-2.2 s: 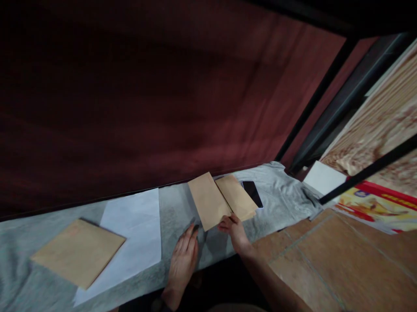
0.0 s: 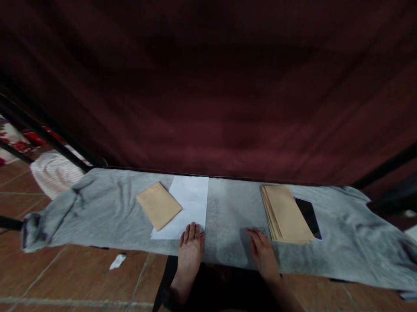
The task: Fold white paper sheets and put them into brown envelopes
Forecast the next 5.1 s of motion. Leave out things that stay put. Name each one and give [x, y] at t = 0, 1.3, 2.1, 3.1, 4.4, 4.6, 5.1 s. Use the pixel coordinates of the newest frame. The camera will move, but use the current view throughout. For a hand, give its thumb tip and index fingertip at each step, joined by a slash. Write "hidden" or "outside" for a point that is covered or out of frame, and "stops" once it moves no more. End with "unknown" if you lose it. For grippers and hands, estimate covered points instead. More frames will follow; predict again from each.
white paper sheet: [187, 206] [207, 217] [234, 216] [236, 210] stops
left hand: [200, 237]/[200, 228] [229, 237]/[233, 235] [245, 253]/[244, 239] [229, 243]/[235, 229] [224, 231]/[222, 214] [221, 231]/[219, 214] [234, 229]/[234, 211]
right hand: [254, 243]/[246, 233] [253, 239]/[247, 232] [260, 227]/[259, 219] [262, 225]/[258, 216] [244, 231]/[248, 216] [247, 233]/[251, 218] [246, 230]/[246, 215]

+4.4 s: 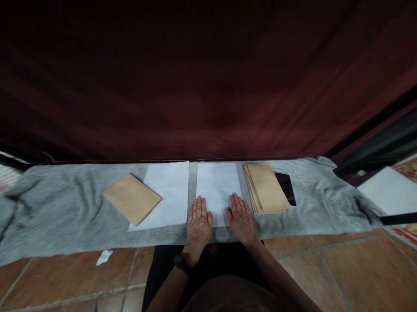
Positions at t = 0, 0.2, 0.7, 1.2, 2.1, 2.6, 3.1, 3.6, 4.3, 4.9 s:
left hand: [208, 215]/[204, 199] [205, 215]/[201, 200] [217, 211]/[217, 195] [215, 205]/[215, 191] [208, 207]/[202, 193] [208, 207]/[202, 194] [209, 207]/[203, 193] [208, 207]/[203, 193] [209, 205]/[206, 191] [212, 190]/[208, 179]
right hand: [227, 211]/[231, 197] [231, 213]/[234, 198] [229, 210]/[228, 197] [221, 203]/[221, 191] [231, 209]/[236, 195] [220, 220]/[218, 206] [229, 221]/[232, 205] [236, 221]/[239, 205] [221, 195]/[220, 185] [222, 194]/[222, 183]

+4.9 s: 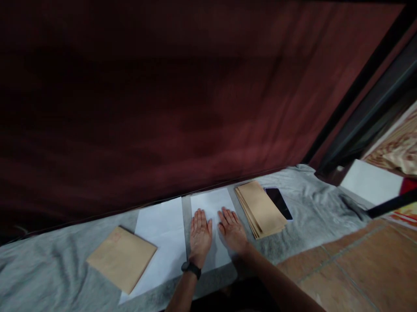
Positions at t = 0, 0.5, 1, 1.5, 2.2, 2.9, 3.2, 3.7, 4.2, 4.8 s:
left hand: [209, 224]/[203, 212] [203, 227]/[199, 215] [210, 213]/[210, 202] [203, 209]/[196, 201] [208, 205]/[206, 196] [200, 206]/[194, 198] [213, 219]/[210, 208] [208, 231]/[200, 218] [208, 232]/[202, 219] [220, 259]/[219, 240]
right hand: [220, 225]/[219, 213] [224, 222]/[227, 209] [213, 210]/[211, 202] [216, 205]/[219, 196] [212, 203]/[211, 195] [217, 200]/[221, 191] [217, 200]/[221, 191] [217, 200]/[221, 191] [213, 244]/[211, 230] [223, 248]/[218, 233]

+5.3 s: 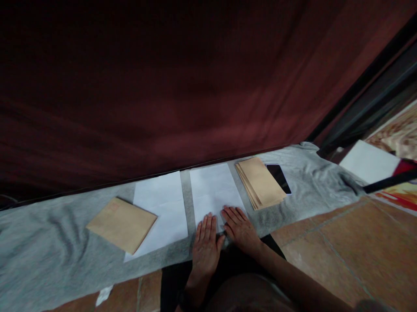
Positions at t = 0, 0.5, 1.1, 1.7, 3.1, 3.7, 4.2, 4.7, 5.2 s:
white paper sheet: [214, 198] [215, 198] [215, 198] [216, 198] [214, 212] [218, 215] [218, 212] [218, 205] [216, 201]
left hand: [220, 235]/[216, 218] [214, 238]/[203, 222] [221, 242]/[217, 224] [212, 240]/[210, 222] [190, 257]/[206, 232] [189, 252]/[204, 233] [192, 239]/[201, 230] [197, 219]/[196, 225] [195, 213]/[195, 218]
right hand: [226, 226]/[221, 213] [237, 227]/[234, 211] [235, 233]/[230, 217] [238, 230]/[234, 214] [248, 239]/[238, 235] [247, 232]/[240, 229] [244, 228]/[238, 223] [241, 213]/[240, 214] [238, 203]/[240, 193]

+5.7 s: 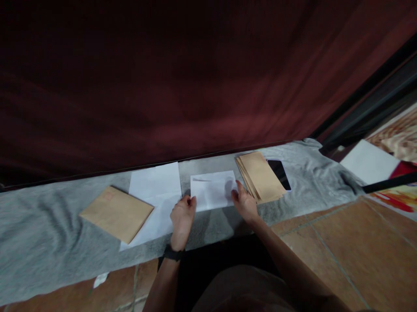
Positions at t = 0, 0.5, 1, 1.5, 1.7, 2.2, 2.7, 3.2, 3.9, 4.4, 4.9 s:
left hand: [193, 199]/[191, 203] [193, 194]/[190, 198] [193, 191]/[189, 195] [193, 191]/[189, 194] [193, 191]/[189, 194] [194, 191]/[190, 194] [195, 192]/[192, 191] [219, 192]/[215, 180] [205, 191]/[201, 179] stops
right hand: [235, 193]/[237, 182] [233, 188]/[235, 179] [232, 186]/[234, 178] [232, 186]/[235, 178] [228, 189]/[230, 180] [216, 199]/[217, 186] [216, 199]/[217, 186] [220, 198]/[217, 185] [210, 193]/[210, 182] [211, 191]/[212, 180] [220, 190]/[223, 178]

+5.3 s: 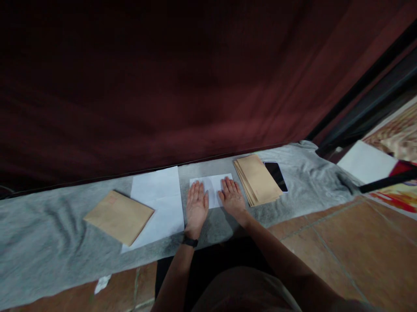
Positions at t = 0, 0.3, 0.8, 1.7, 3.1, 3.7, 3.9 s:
left hand: [207, 196]/[203, 184] [210, 198]/[208, 187] [210, 198]/[207, 188] [214, 192]/[214, 181] [206, 190]/[204, 179] [201, 192]/[195, 181] [199, 194]/[192, 183]
right hand: [220, 193]/[223, 181] [220, 193]/[224, 180] [221, 193]/[223, 181] [221, 193]/[223, 181] [216, 191]/[217, 180] [227, 193]/[229, 181] [229, 193]/[230, 182]

